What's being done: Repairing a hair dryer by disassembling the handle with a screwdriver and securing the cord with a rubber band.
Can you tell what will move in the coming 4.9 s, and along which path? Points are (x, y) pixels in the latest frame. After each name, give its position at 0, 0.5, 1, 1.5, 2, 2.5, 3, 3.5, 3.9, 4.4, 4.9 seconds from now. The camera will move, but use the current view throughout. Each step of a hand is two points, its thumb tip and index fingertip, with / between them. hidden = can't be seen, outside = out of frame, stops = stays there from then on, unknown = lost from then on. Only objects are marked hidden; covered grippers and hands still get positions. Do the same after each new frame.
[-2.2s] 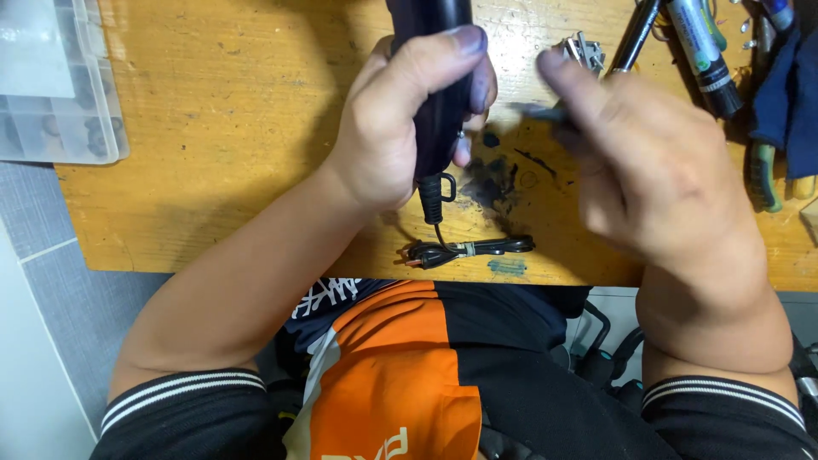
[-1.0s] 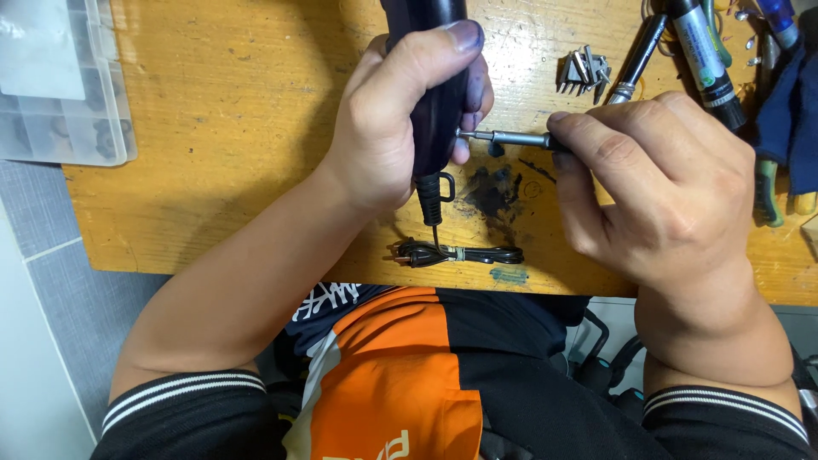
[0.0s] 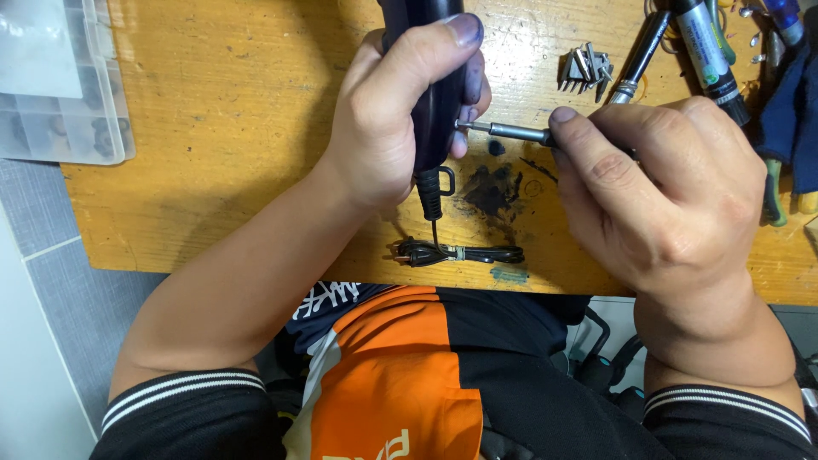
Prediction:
dark purple hair dryer: (432, 61) (436, 56) (444, 57) (439, 24) (412, 9) outside outside outside outside outside outside
gray precision screwdriver: (550, 135) (558, 130) (556, 136) (630, 165) (607, 151) (610, 148) (657, 148) (681, 163) (692, 169) (688, 177) (660, 165)
left hand: (466, 33)/(476, 84) (486, 41)/(480, 74) (498, 50)/(477, 86) outside/(474, 63) outside/(454, 49) outside/(458, 54) outside/(470, 90) outside/(469, 85) outside/(469, 74) outside/(466, 68) outside/(466, 71)
right hand: (560, 137)/(564, 116) (594, 133)/(554, 109) (593, 130)/(575, 110) (611, 154)/(652, 83) (632, 130)/(669, 86) (644, 114)/(650, 128) (656, 121)/(635, 131) (650, 112)/(627, 128) (643, 106)/(621, 110) (613, 123)/(620, 108) (626, 119)/(627, 116)

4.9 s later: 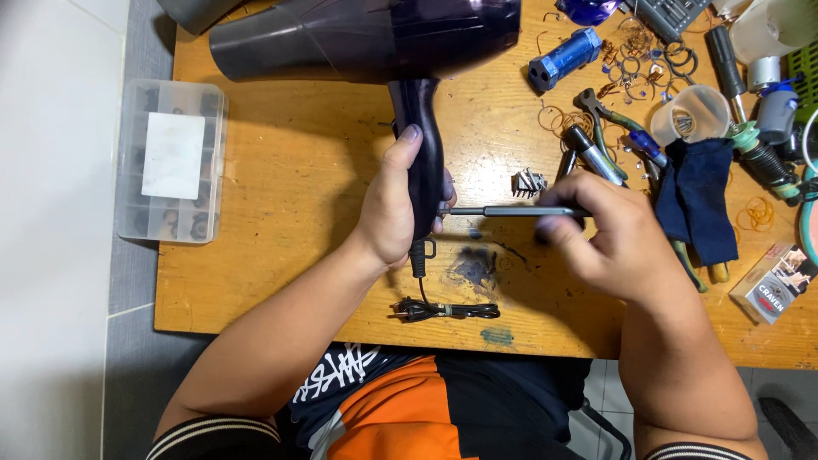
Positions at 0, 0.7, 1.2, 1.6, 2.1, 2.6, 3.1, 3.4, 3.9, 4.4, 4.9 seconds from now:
dark purple hair dryer: (403, 66) (406, 80) (424, 73) (329, 116) (327, 145) (407, 170) (379, 175) (347, 174) (359, 167) (338, 169) (338, 176)
gray precision screwdriver: (521, 211) (520, 205) (520, 253) (535, 260) stops
bundled black power cord with plug: (446, 310) (446, 310) (446, 310) (480, 336) (486, 364) (521, 305) (476, 296) (450, 280) (456, 276) (464, 267) (474, 264)
yellow rubber band: hidden hidden hidden hidden hidden hidden hidden hidden hidden (585, 229) (538, 255)
left hand: (410, 133)/(447, 185) (398, 127)/(444, 171) (453, 156)/(477, 165) (398, 182)/(436, 176) (412, 229)/(456, 199) (487, 281)/(496, 273) (482, 305)/(476, 275) (458, 284)/(452, 270) (464, 280)/(451, 260) (471, 271)/(462, 259) (483, 267)/(477, 255)
right hand: (550, 212)/(553, 211) (561, 206)/(569, 202) (530, 258)/(537, 245) (484, 359)/(508, 299) (506, 353)/(504, 309) (515, 269)/(520, 241) (487, 250)/(499, 241) unknown

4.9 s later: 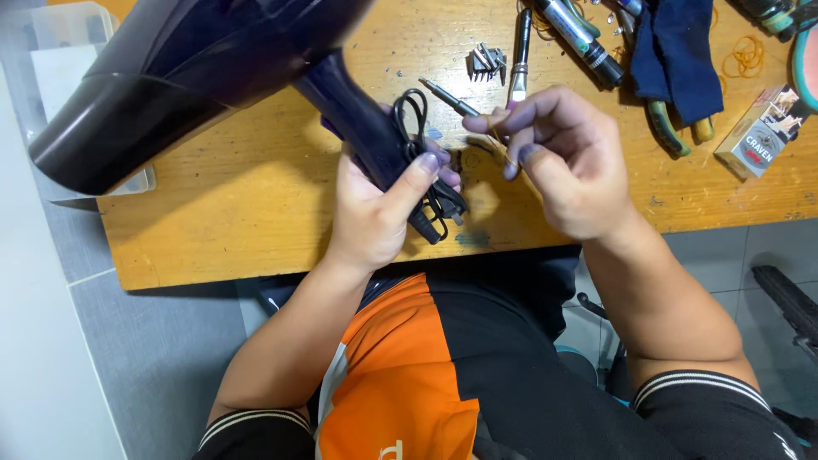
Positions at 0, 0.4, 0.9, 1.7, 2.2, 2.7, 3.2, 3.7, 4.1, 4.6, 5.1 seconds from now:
dark purple hair dryer: (243, 70) (193, 106) (225, 147) (301, 146) (326, 207) (318, 219) (331, 255) (322, 264) (329, 268) (314, 279) (306, 290)
bundled black power cord with plug: (424, 153) (398, 141) (434, 162) (518, 144) (523, 148) (470, 107) (441, 105) (445, 131) (454, 134) (458, 166) (486, 247)
yellow rubber band: (498, 135) (498, 173) (467, 179) (540, 167) (501, 184) (469, 154) (428, 170) (432, 191) (438, 181) (435, 208) (461, 275)
left hand: (436, 156)/(429, 145) (405, 146)/(366, 110) (438, 166)/(420, 136) (479, 259)/(508, 188) (462, 214)/(505, 128) (458, 185)/(444, 109) (434, 191)/(419, 105) (423, 219)/(430, 127) (441, 212)/(441, 127) (427, 254)/(449, 171) (448, 320)/(472, 247)
right hand: (529, 144)/(511, 131) (488, 195)/(564, 72) (445, 221)/(480, 114) (522, 179)/(543, 76) (492, 208)/(515, 48) (497, 196)/(490, 86) (454, 248)/(461, 250) (474, 238)/(487, 252) (467, 247)/(461, 247) (501, 237)/(501, 236) (597, 214)/(482, 223)

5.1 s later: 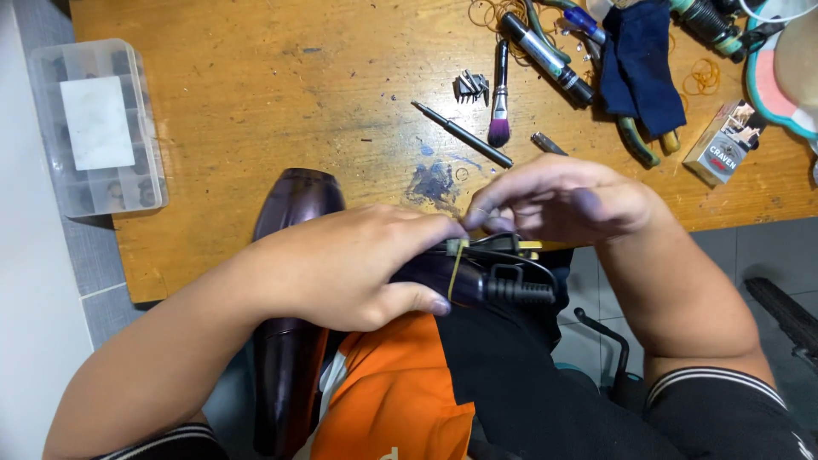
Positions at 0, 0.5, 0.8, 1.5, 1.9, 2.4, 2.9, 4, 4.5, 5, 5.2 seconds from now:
dark purple hair dryer: (313, 287) (314, 293) (322, 299) (333, 254) (331, 259) (325, 273) (329, 265) (325, 287) (326, 259) (343, 243) (340, 261)
bundled black power cord with plug: (479, 247) (485, 244) (494, 248) (455, 135) (448, 134) (441, 146) (424, 122) (482, 244) (489, 211) (481, 135) (482, 161)
yellow rubber band: (456, 266) (460, 266) (463, 268) (441, 173) (440, 196) (424, 190) (406, 157) (456, 260) (466, 226) (463, 172) (467, 197)
left hand: (446, 312)/(466, 245) (451, 313)/(442, 260) (461, 315)/(455, 258) (444, 203)/(434, 140) (440, 210)/(440, 145) (425, 226)/(426, 156) (417, 202)/(431, 152) (451, 300)/(469, 248) (459, 261)/(474, 206) (456, 206)/(467, 135) (457, 240)/(477, 162)
right hand: (573, 203)/(474, 220) (656, 183)/(473, 233) (658, 196)/(475, 248) (460, 291)/(465, 238) (467, 363)/(455, 286) (494, 261)/(482, 211) (477, 323)/(494, 309) (727, 169)/(532, 76) (618, 290)/(556, 176) (473, 269)/(461, 260) (493, 230)/(494, 217)

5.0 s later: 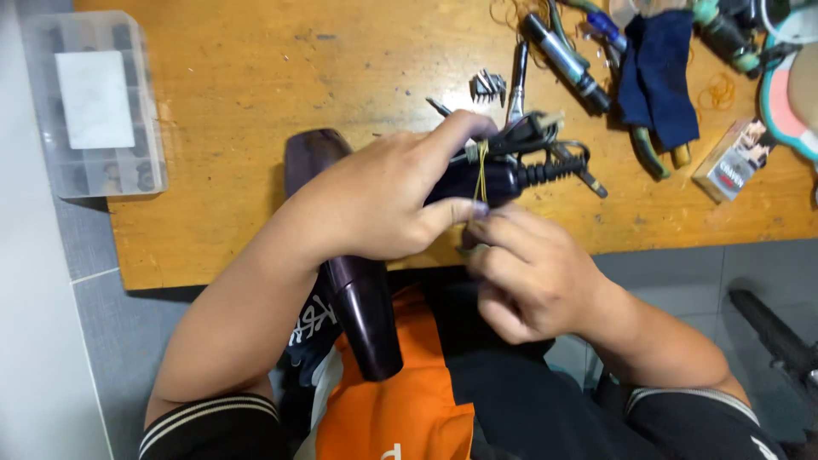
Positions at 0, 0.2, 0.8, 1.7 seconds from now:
dark purple hair dryer: (355, 243) (355, 264) (345, 283) (292, 203)
bundled black power cord with plug: (505, 141) (508, 169) (482, 168) (507, 169)
yellow rubber band: (482, 176) (482, 201) (453, 202) (486, 193)
left hand: (474, 212)/(489, 140) (478, 248)/(502, 169) (454, 246)/(480, 167) (458, 223)/(489, 126)
right hand: (486, 276)/(474, 266) (506, 237)/(508, 224) (518, 233)/(507, 208) (500, 192)/(494, 152)

